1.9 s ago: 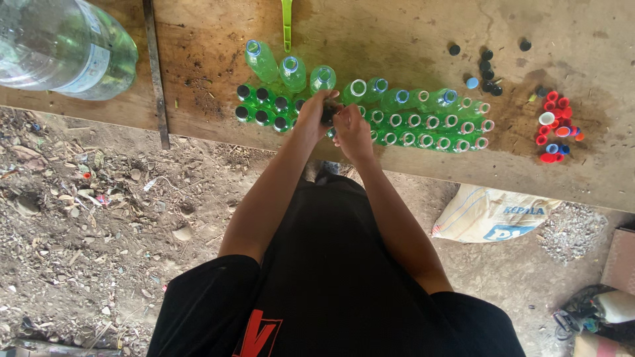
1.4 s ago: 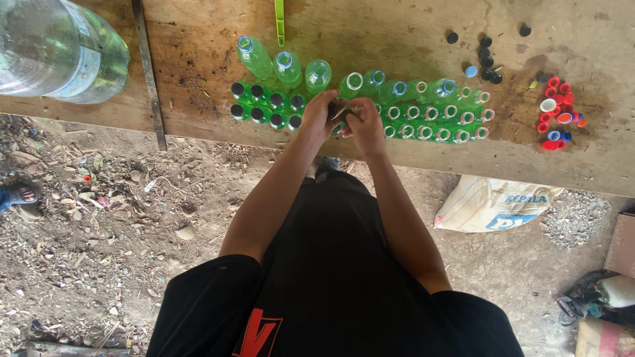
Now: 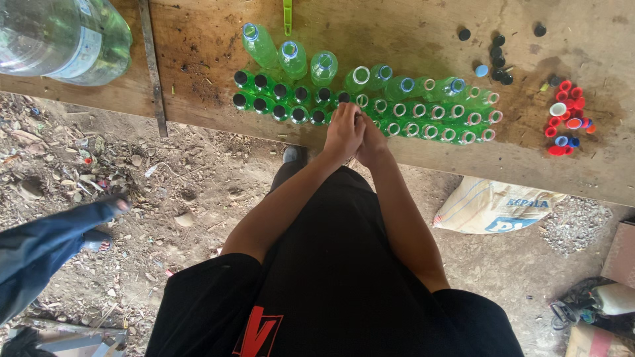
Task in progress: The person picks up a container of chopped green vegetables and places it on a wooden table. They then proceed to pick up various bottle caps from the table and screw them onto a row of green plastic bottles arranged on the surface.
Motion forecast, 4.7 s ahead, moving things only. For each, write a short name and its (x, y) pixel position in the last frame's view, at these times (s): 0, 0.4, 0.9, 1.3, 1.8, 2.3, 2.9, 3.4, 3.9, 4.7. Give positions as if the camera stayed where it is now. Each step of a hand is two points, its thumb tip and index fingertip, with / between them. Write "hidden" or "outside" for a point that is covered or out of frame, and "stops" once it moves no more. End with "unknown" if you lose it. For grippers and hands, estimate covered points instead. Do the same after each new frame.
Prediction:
handful of black bottle caps: hidden hidden hidden hidden hidden (495, 242) (519, 186) (524, 157) (529, 130) (529, 130)
left hand: (361, 118)/(357, 112) (372, 129)/(379, 119) (400, 157)/(413, 149) (423, 204)/(437, 201) (465, 238)/(477, 241) (495, 242)/(504, 235) (509, 180)/(510, 180) (508, 135)/(512, 125) (525, 141)/(538, 127) (539, 136)/(549, 118)
right hand: (359, 115)/(352, 114) (378, 113)/(367, 115) (406, 140)/(393, 137) (428, 186)/(420, 181) (462, 223)/(458, 216) (489, 228)/(483, 218) (513, 197)/(504, 189) (525, 178)/(534, 173) (532, 168)/(555, 159) (538, 151)/(562, 134)

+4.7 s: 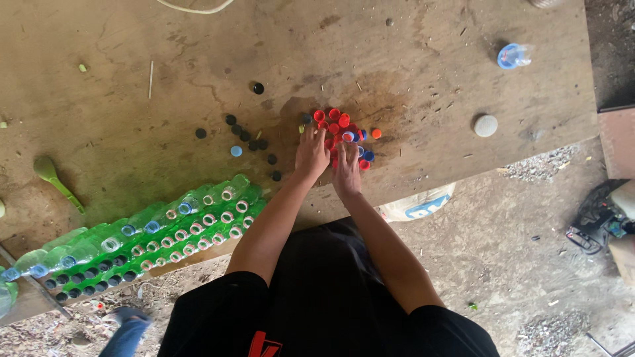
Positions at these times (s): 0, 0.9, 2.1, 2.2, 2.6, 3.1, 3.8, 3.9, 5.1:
left hand: (326, 149)/(322, 127) (325, 131)/(321, 125) (327, 133)/(326, 126) (326, 133)/(326, 126) (326, 135)/(326, 130) (327, 137)/(328, 130) (332, 134)/(327, 126) stops
right hand: (336, 166)/(341, 140) (330, 151)/(325, 129) (329, 145)/(329, 119) (329, 142)/(326, 118) (331, 136)/(331, 123) (331, 141)/(332, 130) (334, 143)/(335, 120) (335, 142)/(332, 115) (343, 123)/(341, 118)

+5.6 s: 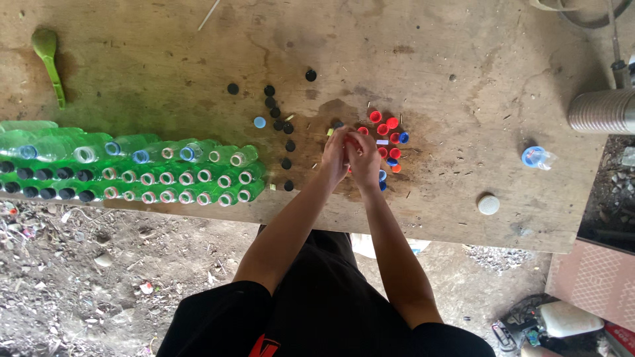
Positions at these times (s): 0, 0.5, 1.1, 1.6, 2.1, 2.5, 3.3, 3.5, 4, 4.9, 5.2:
handful of red bottle caps: (350, 147) (284, 135) (160, 154) (141, 161) (159, 159) (194, 171) (238, 180) (225, 179) hidden hidden hidden
red bottle cap: hidden (294, 135) (162, 161) (145, 153) (204, 144) (245, 152) (285, 171) (274, 172) (214, 164) (104, 161) (104, 157)
green plastic bottle: (113, 193) (113, 193) (113, 193) (113, 193) (113, 193) (113, 193) (113, 193) (113, 193) (113, 193) (52, 181) (54, 177)
left hand: (343, 127)/(353, 129) (281, 121)/(293, 126) (147, 142)/(153, 140) (126, 145)/(134, 155) (150, 145)/(158, 143) (189, 156)/(196, 153) (242, 166)/(251, 169) (227, 161)/(237, 169) (191, 170)/(197, 180) (132, 171)/(111, 153) (144, 171)/(117, 149)
right hand: (350, 144)/(351, 133) (279, 145)/(287, 143) (160, 152)/(159, 150) (145, 158)/(148, 148) (202, 140)/(204, 139) (245, 156)/(244, 146) (283, 182)/(284, 167) (274, 180)/(275, 167) (213, 172)/(215, 160) (110, 163)/(98, 156) (113, 160)/(98, 151)

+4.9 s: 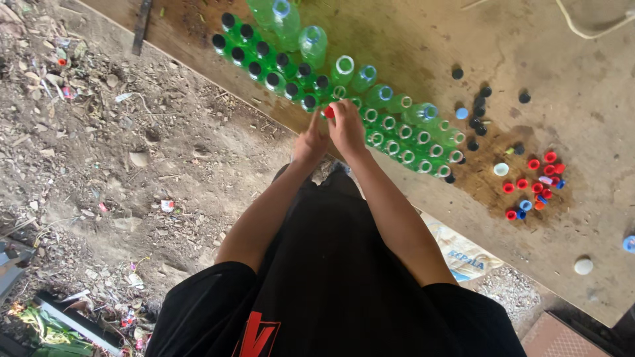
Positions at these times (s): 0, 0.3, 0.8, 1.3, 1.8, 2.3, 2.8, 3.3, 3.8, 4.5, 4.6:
red bottle cap: (328, 112) (325, 107) (326, 114) hidden hidden hidden (326, 133) hidden hidden hidden hidden
green plastic bottle: (326, 117) (326, 114) (327, 121) (324, 134) (325, 135) (327, 140) (328, 141) hidden hidden hidden hidden
left hand: (325, 130)/(317, 103) (328, 133)/(320, 101) (327, 129)/(323, 106) (328, 142)/(323, 116) (329, 143)/(322, 118) (328, 140)/(324, 121) (330, 143)/(322, 120) (330, 137)/(322, 120) (330, 140)/(325, 122) (328, 135)/(322, 121) (328, 134)/(318, 122)
right hand: (329, 116)/(331, 105) (327, 113)/(328, 100) (330, 116)/(328, 109) (324, 132)/(319, 124) (327, 137)/(324, 133) (324, 139)/(330, 129) (332, 133)/(334, 129) (322, 130)/(335, 137) (330, 133)/(333, 128) (323, 132)/(335, 131) (323, 130)/(336, 129)

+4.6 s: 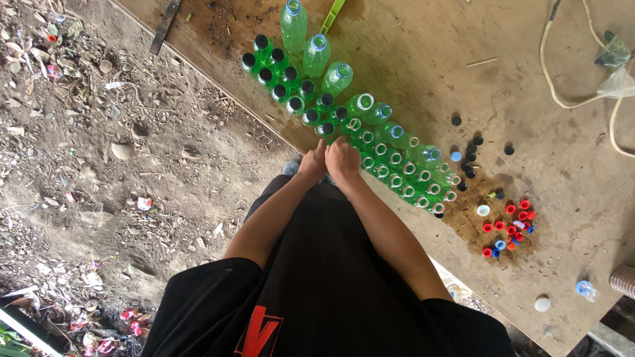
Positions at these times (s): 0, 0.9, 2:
left hand: (330, 150)/(321, 138) (330, 156)/(333, 157) (337, 150)/(334, 157)
right hand: (327, 146)/(339, 148) (342, 131)/(347, 130) (340, 156)/(345, 150)

